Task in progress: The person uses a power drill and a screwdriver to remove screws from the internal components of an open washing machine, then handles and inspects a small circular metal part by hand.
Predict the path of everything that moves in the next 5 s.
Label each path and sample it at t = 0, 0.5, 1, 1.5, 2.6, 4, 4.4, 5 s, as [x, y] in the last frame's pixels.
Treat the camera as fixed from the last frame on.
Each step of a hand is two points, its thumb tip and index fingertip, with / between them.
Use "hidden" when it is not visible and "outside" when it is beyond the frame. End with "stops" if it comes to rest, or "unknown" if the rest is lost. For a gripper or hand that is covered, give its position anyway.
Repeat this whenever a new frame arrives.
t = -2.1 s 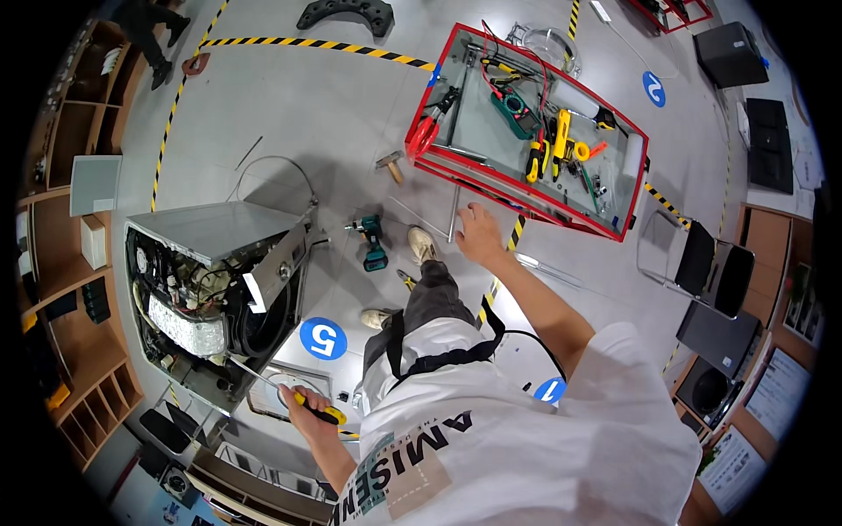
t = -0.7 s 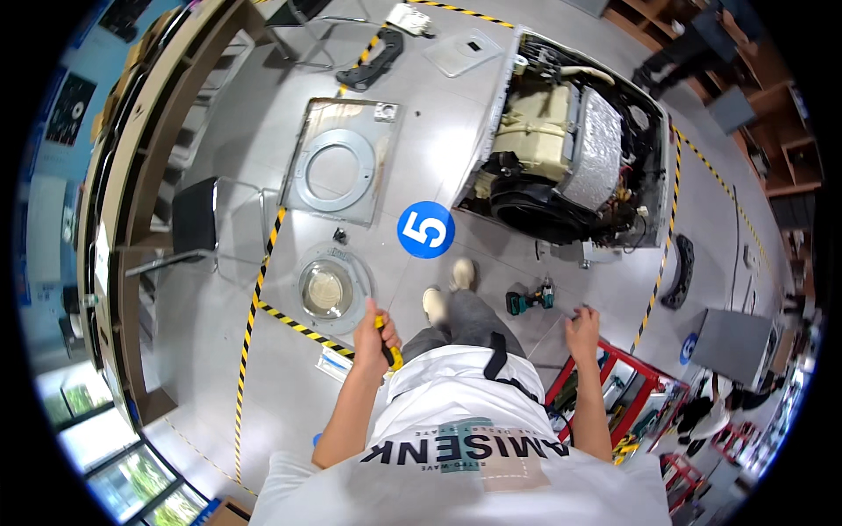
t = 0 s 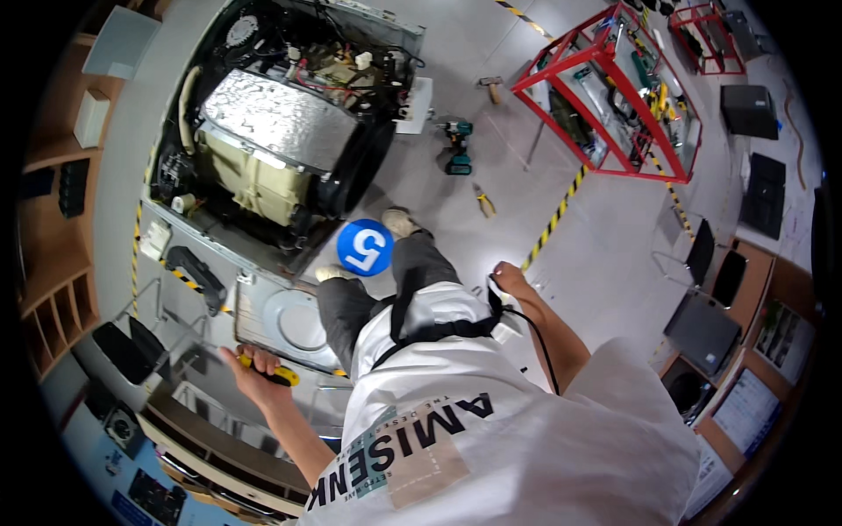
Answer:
teal cordless power drill: [458, 145] [458, 145] [458, 145] [458, 145] [504, 170] [266, 179] [257, 174] [256, 157]
yellow and black screwdriver: [246, 362] [194, 273] [227, 163] hidden [194, 201] [249, 209] stops
left hand: [220, 350]/[243, 354] [195, 254]/[205, 270] [239, 152]/[238, 146] [175, 191]/[168, 195] [203, 188]/[194, 181] [249, 199]/[255, 197] stops
right hand: [493, 274]/[496, 278] [449, 309]/[451, 309] [477, 313]/[478, 313] [463, 173]/[469, 173] [498, 187]/[493, 175] [273, 186]/[286, 180] [266, 184]/[278, 179] [266, 177]/[273, 169]

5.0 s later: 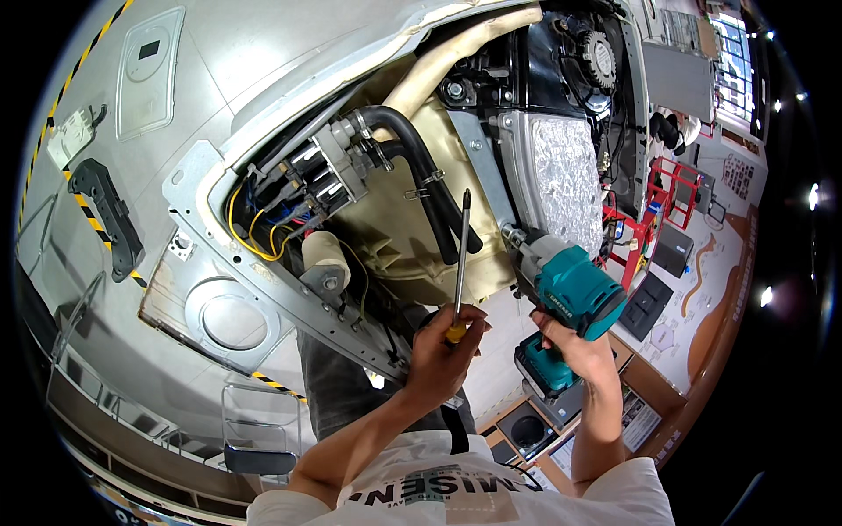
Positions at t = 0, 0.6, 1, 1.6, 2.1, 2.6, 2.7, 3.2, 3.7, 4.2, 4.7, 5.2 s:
teal cordless power drill: [563, 305] [568, 297] [569, 295] [574, 299] [575, 305] [573, 302] [575, 303] [580, 324] [585, 341] [614, 342] [640, 277] [637, 259]
yellow and black screwdriver: [457, 329] [455, 327] [454, 327] [455, 325] [453, 326] [450, 323] [449, 322] [496, 243] [486, 260] [506, 287] [527, 237] [522, 230]
small silver bolt: hidden hidden hidden hidden hidden hidden hidden hidden [502, 246] [518, 272] [528, 220] [524, 212]
left hand: [481, 327]/[480, 318] [479, 324]/[479, 319] [480, 324]/[480, 319] [480, 324]/[480, 317] [478, 323]/[479, 316] [477, 317]/[473, 314] [475, 316]/[471, 312] [506, 242]/[498, 217] [508, 252]/[496, 242] [529, 273]/[520, 262] [540, 213]/[518, 205] [535, 208]/[518, 203]
right hand: [538, 319]/[541, 306] [550, 315]/[551, 301] [549, 310]/[550, 301] [551, 314]/[552, 301] [551, 321]/[553, 309] [555, 320]/[551, 310] [556, 320]/[550, 311] [559, 333]/[559, 324] [566, 351]/[567, 335] [602, 350]/[604, 338] [629, 287]/[631, 275] [627, 278]/[627, 268]

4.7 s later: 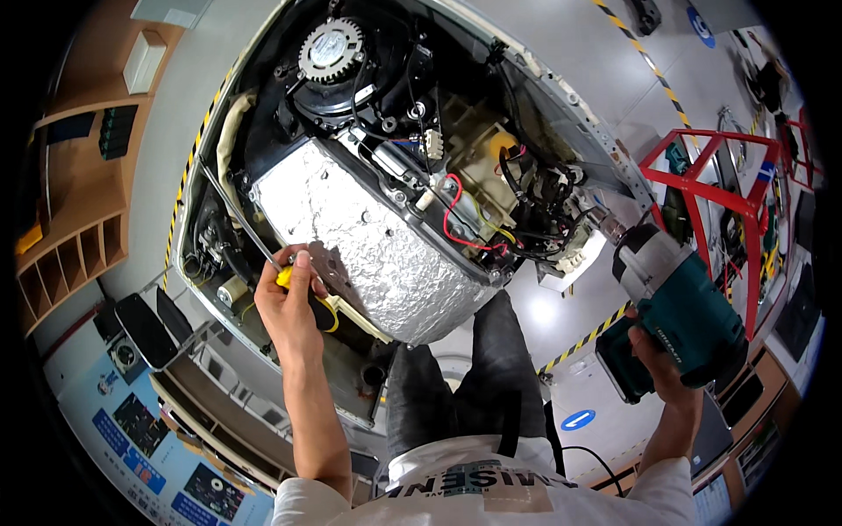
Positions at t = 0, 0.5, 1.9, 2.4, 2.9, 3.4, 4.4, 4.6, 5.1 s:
teal cordless power drill: [664, 316] [621, 286] [574, 243] [616, 294] [560, 367] [529, 368] [563, 342] [548, 341] [544, 318]
yellow and black screwdriver: [284, 275] [297, 269] [298, 268] [302, 269] [407, 262] [421, 212] [399, 216] stops
small silver bolt: [295, 260] [310, 251] [315, 249] [319, 251] [375, 232] [446, 209] hidden hidden hidden
left hand: [302, 252]/[304, 247] [321, 245]/[317, 243] [326, 243]/[321, 244] [331, 244]/[326, 245] [427, 258]/[410, 248] [463, 218]/[455, 214] [425, 198]/[442, 217] [419, 197]/[428, 225] [428, 203]/[439, 225]
right hand: [629, 338]/[641, 313] [587, 325]/[591, 304] [591, 281]/[565, 222] [621, 313]/[601, 247] [539, 403]/[555, 332] [518, 391]/[538, 324] [541, 365]/[551, 310] [529, 357]/[539, 305] [526, 356]/[533, 297]

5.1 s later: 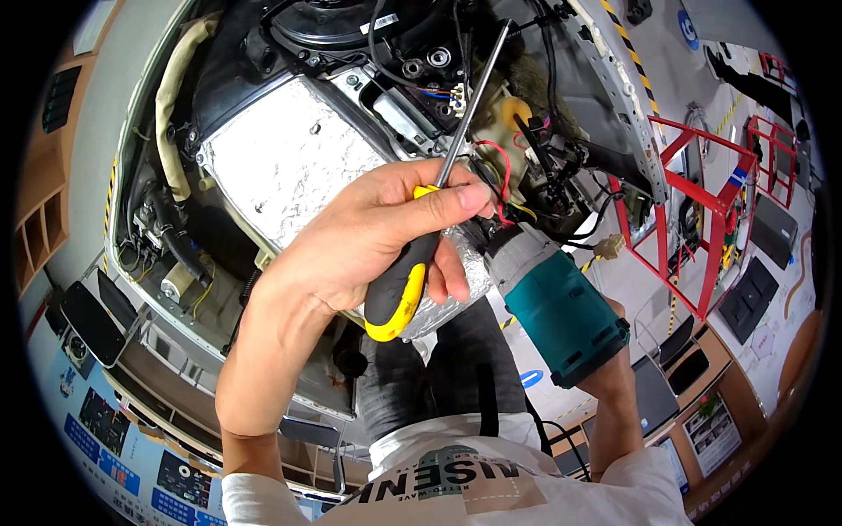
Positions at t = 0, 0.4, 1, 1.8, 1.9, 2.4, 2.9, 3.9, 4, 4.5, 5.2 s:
teal cordless power drill: [556, 309] [554, 313] [592, 287] [612, 249] [612, 250] [612, 235] [595, 236] [640, 355] [646, 357] [612, 294] [194, 185]
yellow and black screwdriver: [429, 196] [390, 199] [332, 229] [330, 231] [327, 231] [329, 231] [330, 228] [300, 297] [297, 303] [234, 309] [235, 321]
small silver bolt: hidden [421, 188] [357, 216] [354, 222] [352, 222] [354, 220] [355, 214] [316, 278] [314, 283] [240, 293] [235, 310]
left hand: [477, 186]/[472, 211] [444, 187]/[443, 207] [371, 213]/[381, 222] [372, 223]/[379, 221] [369, 223]/[377, 222] [369, 220]/[379, 219] [374, 211]/[377, 214] [329, 275]/[343, 268] [324, 285]/[338, 277] [244, 298]/[257, 289] [236, 315]/[238, 303]
right hand: [536, 347]/[546, 287] [551, 329]/[560, 270] [597, 291]/[587, 244] [606, 255]/[599, 231] [609, 255]/[600, 232] [613, 239]/[584, 211] [607, 228]/[573, 191] [643, 367]/[641, 304] [645, 371]/[643, 309] [586, 346]/[589, 318] [197, 211]/[211, 176]

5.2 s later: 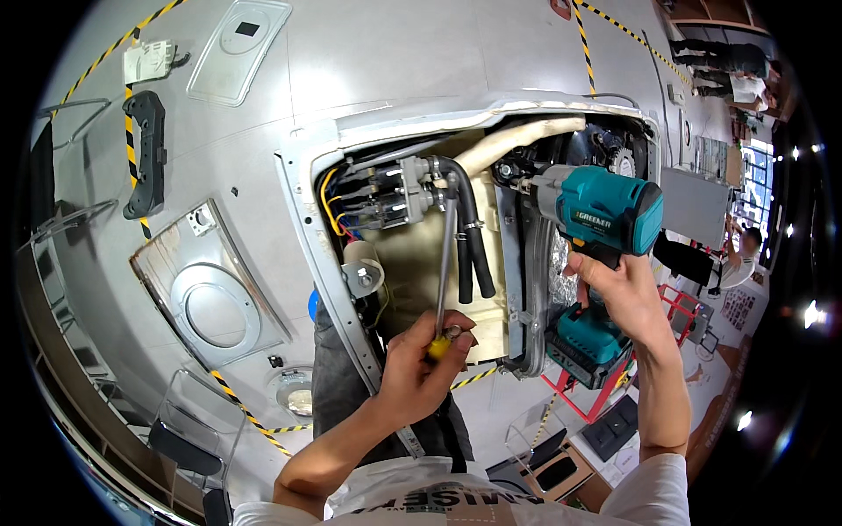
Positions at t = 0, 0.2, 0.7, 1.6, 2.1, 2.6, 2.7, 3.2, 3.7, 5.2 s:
teal cordless power drill: [595, 250] [589, 248] [577, 253] [570, 254] [575, 250] [569, 251] [562, 256] [582, 242] [579, 246] [549, 424]
yellow and black screwdriver: [439, 343] [441, 345] [436, 344] [437, 347] [437, 344] [436, 345] [436, 345] [434, 347] [432, 350] [405, 382]
left hand: [465, 339]/[466, 328] [462, 340]/[467, 333] [464, 343]/[466, 334] [462, 347]/[467, 337] [463, 344]/[466, 335] [463, 345]/[466, 334] [461, 344]/[464, 335] [460, 347]/[463, 339] [458, 349]/[462, 341] [425, 364]/[420, 354]
right hand: [572, 259]/[574, 242] [563, 250]/[566, 244] [558, 242]/[561, 255] [551, 245]/[548, 260] [546, 247]/[548, 259] [543, 240]/[543, 262] [537, 245]/[536, 270] [552, 243]/[557, 254] [545, 244]/[551, 252] [521, 444]/[531, 425]

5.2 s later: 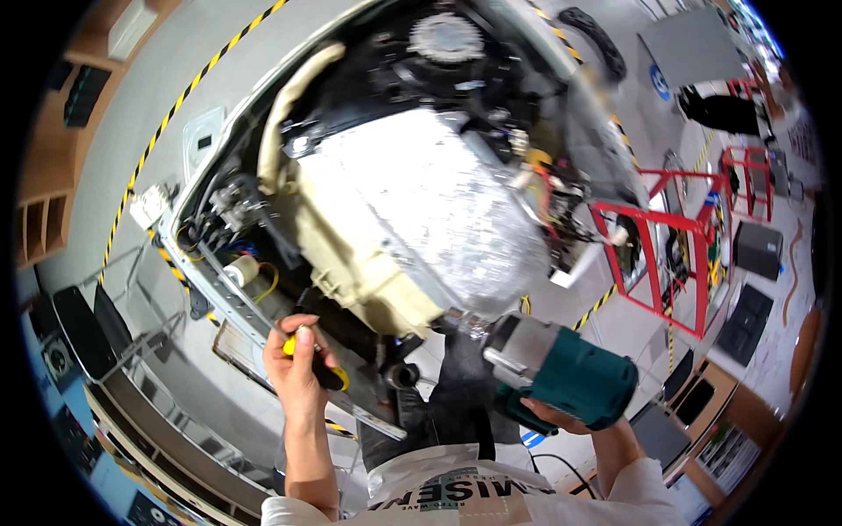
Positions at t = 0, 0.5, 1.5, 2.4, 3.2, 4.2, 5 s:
teal cordless power drill: [559, 375] [621, 442] [637, 416] [713, 325] [701, 313] stops
yellow and black screwdriver: [292, 346] [467, 397] [693, 318] [718, 265] [687, 250] [684, 249] [698, 178]
left hand: [304, 327]/[311, 321] [498, 392]/[489, 376] [696, 322]/[688, 320] [719, 268]/[713, 268] [690, 252]/[686, 251] [687, 252]/[683, 248] [702, 179]/[696, 177]
right hand: [527, 408]/[528, 381] [605, 448]/[610, 438] [636, 412]/[636, 408] [710, 321]/[714, 315] [699, 312]/[704, 300] stops

